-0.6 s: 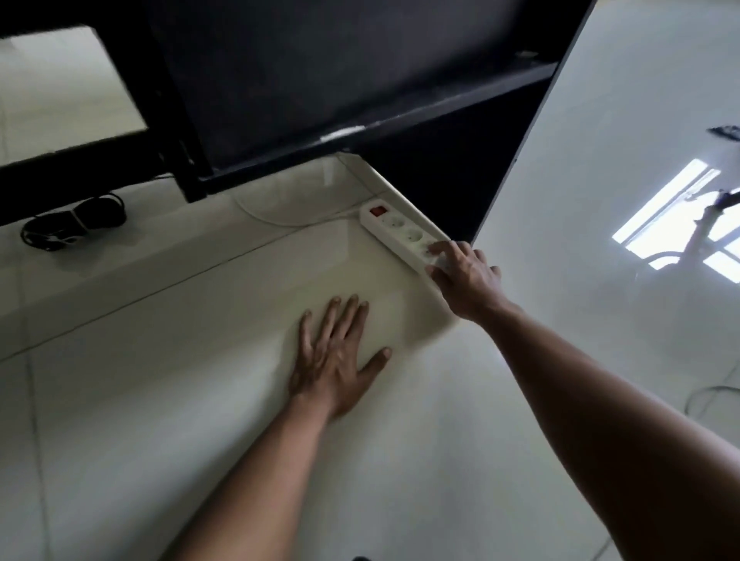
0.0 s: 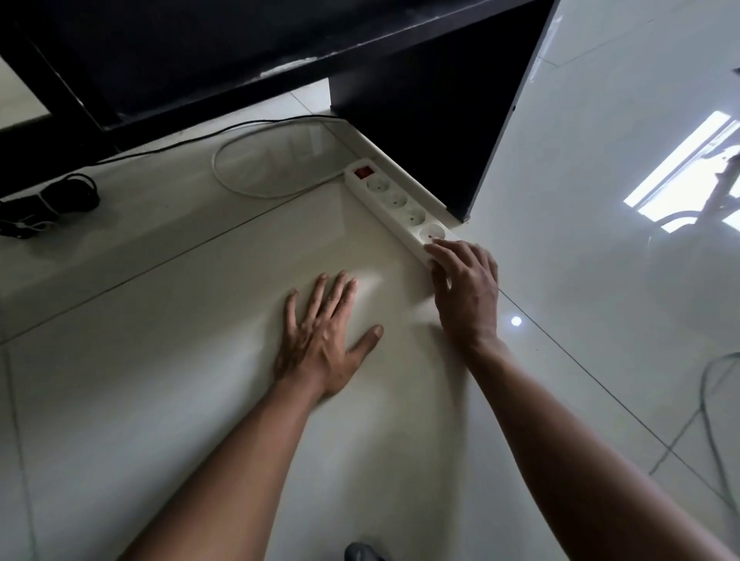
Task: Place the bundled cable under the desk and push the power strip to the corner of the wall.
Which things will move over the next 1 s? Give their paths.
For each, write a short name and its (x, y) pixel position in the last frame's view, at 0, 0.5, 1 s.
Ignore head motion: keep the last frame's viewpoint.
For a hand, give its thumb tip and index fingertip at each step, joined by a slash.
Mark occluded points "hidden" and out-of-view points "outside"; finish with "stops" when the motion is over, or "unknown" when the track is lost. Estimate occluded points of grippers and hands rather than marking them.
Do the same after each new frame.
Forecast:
white power strip with red switch: (405, 213) (399, 173) (395, 171)
right hand: (435, 264)/(430, 248) (423, 211)/(415, 196) (411, 227)/(415, 201)

